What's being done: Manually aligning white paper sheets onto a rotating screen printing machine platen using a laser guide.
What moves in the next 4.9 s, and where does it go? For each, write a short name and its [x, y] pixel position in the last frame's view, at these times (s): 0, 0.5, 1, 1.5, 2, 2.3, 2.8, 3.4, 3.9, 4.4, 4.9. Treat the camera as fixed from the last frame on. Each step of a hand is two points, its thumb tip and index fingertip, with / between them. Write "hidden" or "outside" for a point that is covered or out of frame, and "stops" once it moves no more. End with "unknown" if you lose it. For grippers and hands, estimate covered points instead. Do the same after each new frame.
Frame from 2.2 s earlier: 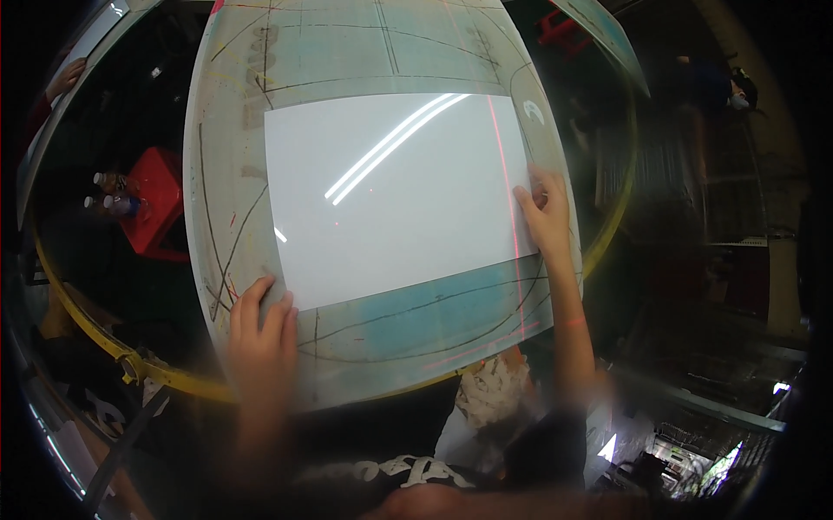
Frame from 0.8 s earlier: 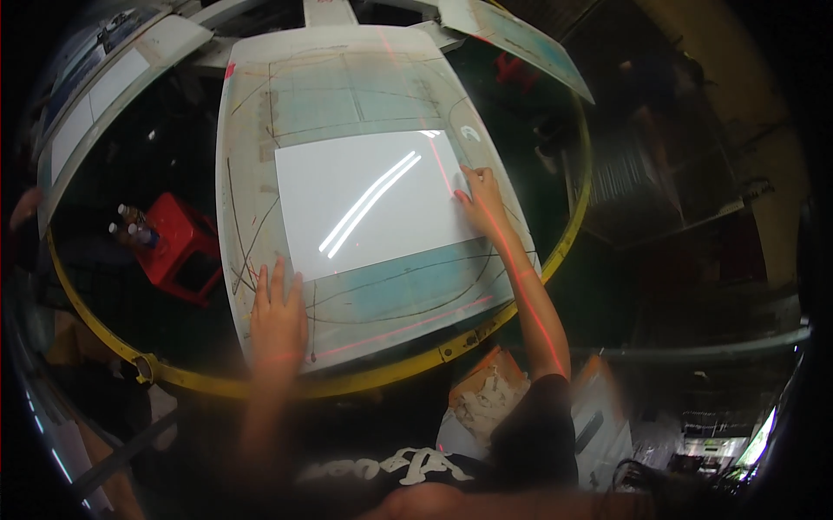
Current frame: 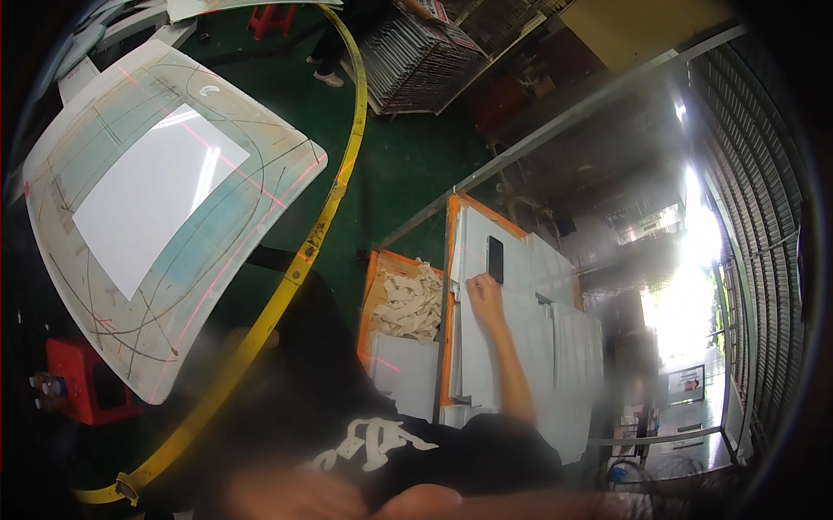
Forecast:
glossy white paper sheet: [501, 351] [501, 342] [488, 300] hidden hidden hidden [255, 275] [258, 187] [230, 154] [219, 148] [220, 149]
left hand: outside outside [326, 397]/[337, 391] [281, 325]/[287, 316] [271, 310]/[272, 302] [285, 285]/[286, 278] [236, 403]/[228, 386] [181, 305]/[152, 279] [193, 278]/[178, 263] [199, 275]/[189, 265] [202, 272]/[192, 264]
right hand: [469, 280]/[470, 283] [471, 271]/[477, 280] [477, 260]/[480, 271] [454, 266]/[456, 272] [460, 257]/[467, 265] [433, 264]/[444, 269] [432, 208]/[454, 153] [366, 131]/[355, 121] [303, 90]/[297, 88] [299, 94]/[294, 90] [298, 96]/[294, 93]

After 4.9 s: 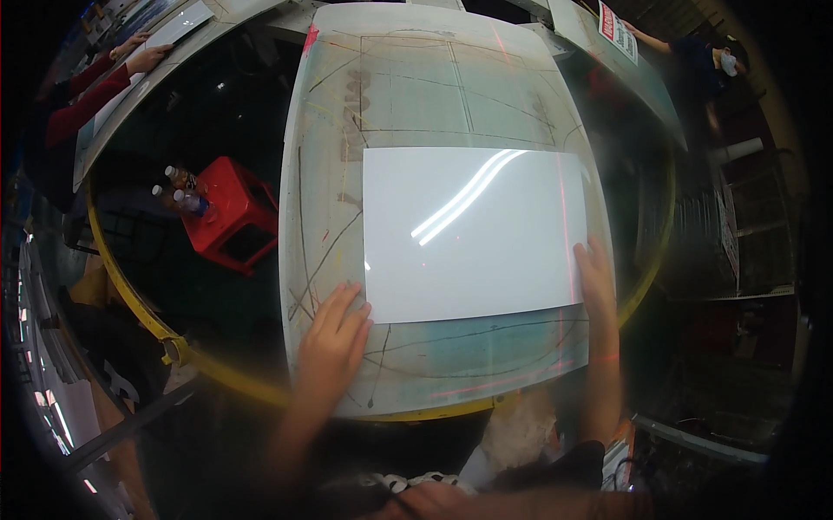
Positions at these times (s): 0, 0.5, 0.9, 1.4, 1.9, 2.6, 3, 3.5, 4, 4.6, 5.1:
left hand: [366, 325]/[365, 311] [365, 325]/[364, 314] [363, 325]/[363, 312] [361, 325]/[361, 312] [361, 324]/[361, 313] [357, 326]/[359, 315] [360, 323]/[360, 312] [362, 322]/[363, 306] [379, 398]/[392, 381] [413, 437]/[435, 428] [441, 474]/[463, 472]
right hand: [579, 243]/[578, 232] [576, 243]/[574, 230] [574, 246]/[580, 224] [570, 244]/[577, 221] [568, 246]/[576, 224] [561, 250]/[570, 226] [562, 249]/[570, 226] [559, 249]/[566, 216] [605, 458]/[615, 446] [562, 503]/[567, 507] [576, 506]/[576, 515]

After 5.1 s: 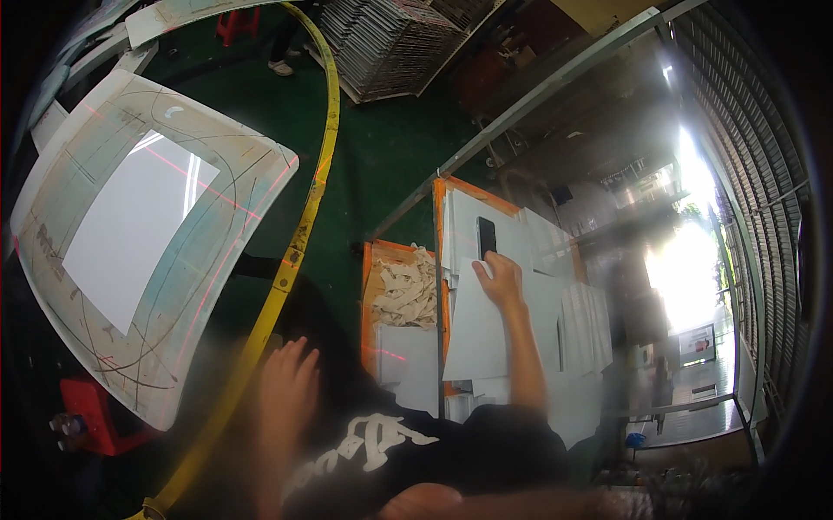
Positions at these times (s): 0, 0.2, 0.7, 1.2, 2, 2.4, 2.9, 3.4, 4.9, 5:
glossy white paper sheet: [495, 325] [496, 323] [428, 305] [267, 235] [247, 126] [230, 125] [229, 126] stops
left hand: [310, 373]/[312, 352] [331, 376]/[336, 357] [380, 356]/[381, 334] [224, 306]/[219, 297] [223, 203]/[215, 195] [222, 210]/[214, 204] stops
right hand: [476, 263]/[490, 267] [481, 256]/[492, 265] [348, 278]/[372, 277] [360, 162]/[358, 134] [286, 83]/[282, 77] [270, 89]/[267, 84] stops

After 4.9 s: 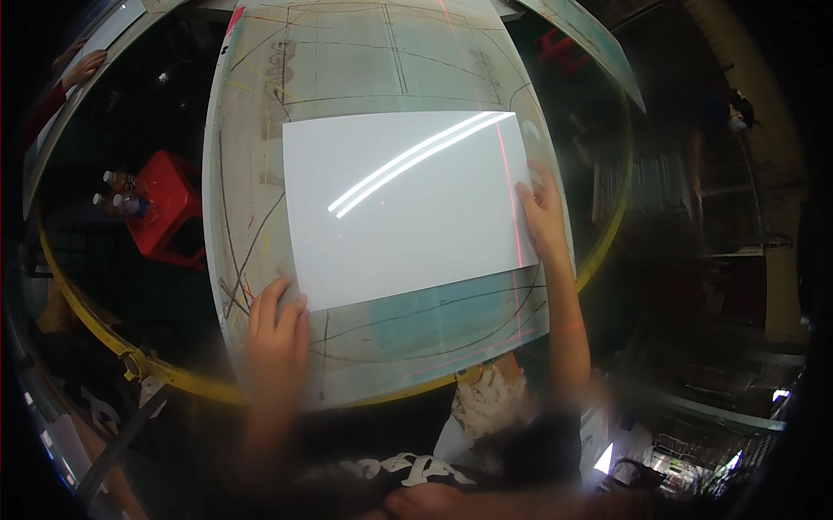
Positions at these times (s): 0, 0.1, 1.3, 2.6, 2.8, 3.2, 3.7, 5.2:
glossy white paper sheet: [410, 207] [408, 207] [411, 209] [439, 235] [439, 235] [439, 235] [439, 235] hidden
glossy white paper sheet: hidden hidden hidden outside outside outside outside [537, 514]
left hand: [301, 316]/[299, 304] [299, 316]/[298, 304] [299, 313]/[298, 302] [355, 395]/[372, 375] [362, 406]/[378, 386] [369, 415]/[389, 397] [374, 417]/[400, 405] [452, 486]/[477, 463]
right hand: [516, 185]/[523, 163] [514, 185]/[522, 163] [507, 190]/[517, 166] [526, 479]/[541, 472] [531, 485]/[543, 479] [526, 482]/[541, 476] [528, 483]/[540, 479] [550, 451]/[556, 449]

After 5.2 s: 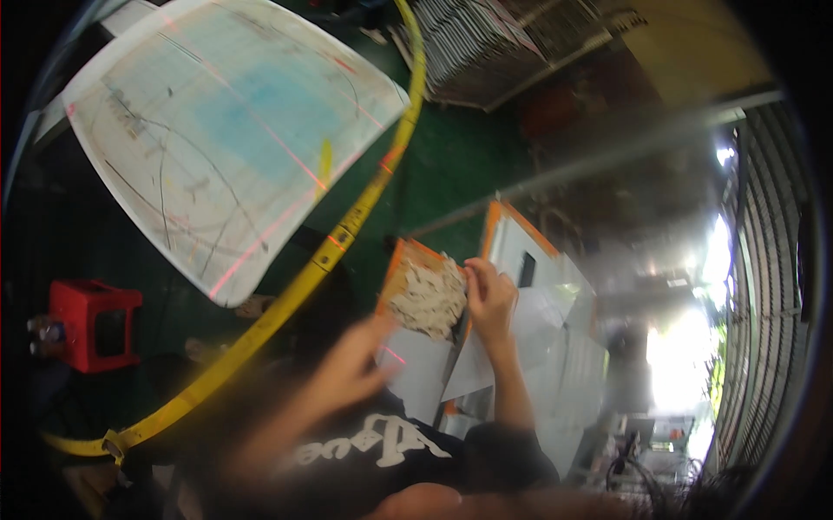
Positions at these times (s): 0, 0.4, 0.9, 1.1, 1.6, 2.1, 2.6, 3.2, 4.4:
glossy white paper sheet: [505, 341] [367, 184] [220, 102] [227, 125] [206, 125] [205, 126] [204, 127] [205, 129] [204, 135]
left hand: [391, 365]/[394, 326] [296, 260]/[291, 234] [158, 197]/[145, 180] [170, 252]/[164, 232] [184, 263]/[174, 249] stops
right hand: [467, 274]/[470, 266] [468, 124]/[498, 91] [337, 75]/[335, 63] [311, 76]/[311, 67] [304, 84]/[303, 74] [302, 85]/[301, 76] [301, 85]/[299, 75] [300, 87]/[300, 75] [299, 98]/[298, 81]

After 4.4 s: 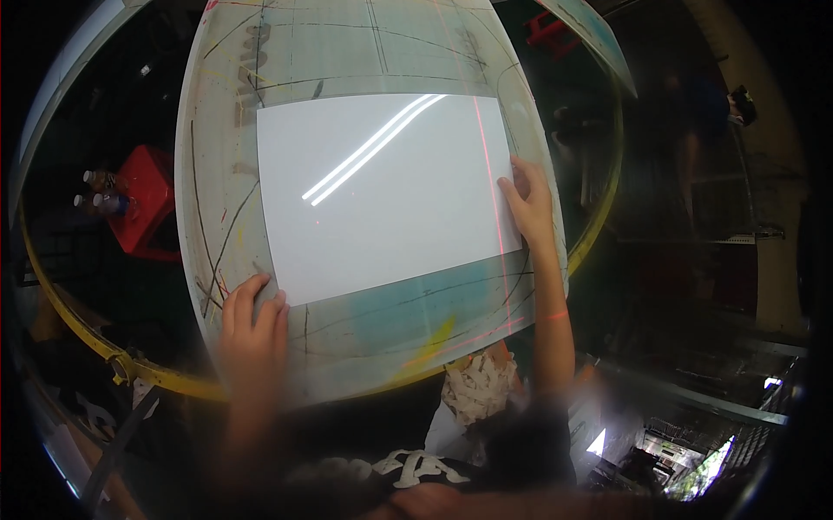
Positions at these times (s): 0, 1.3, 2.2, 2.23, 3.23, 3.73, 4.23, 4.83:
glossy white paper sheet: hidden hidden hidden hidden [507, 512] [511, 519] [526, 492] [461, 206]
left hand: [282, 311]/[278, 300] [284, 308]/[281, 298] [286, 338]/[299, 310] [291, 349]/[305, 323] [396, 433]/[429, 426] [412, 442]/[446, 437] [468, 486]/[480, 465] [345, 238]/[326, 186]
right hand: [500, 182]/[509, 159] [502, 183]/[512, 160] [577, 419]/[588, 407] [574, 433]/[584, 423] [521, 463]/[531, 461] [539, 473]/[541, 475] [530, 476]/[563, 466] [570, 238]/[566, 220]

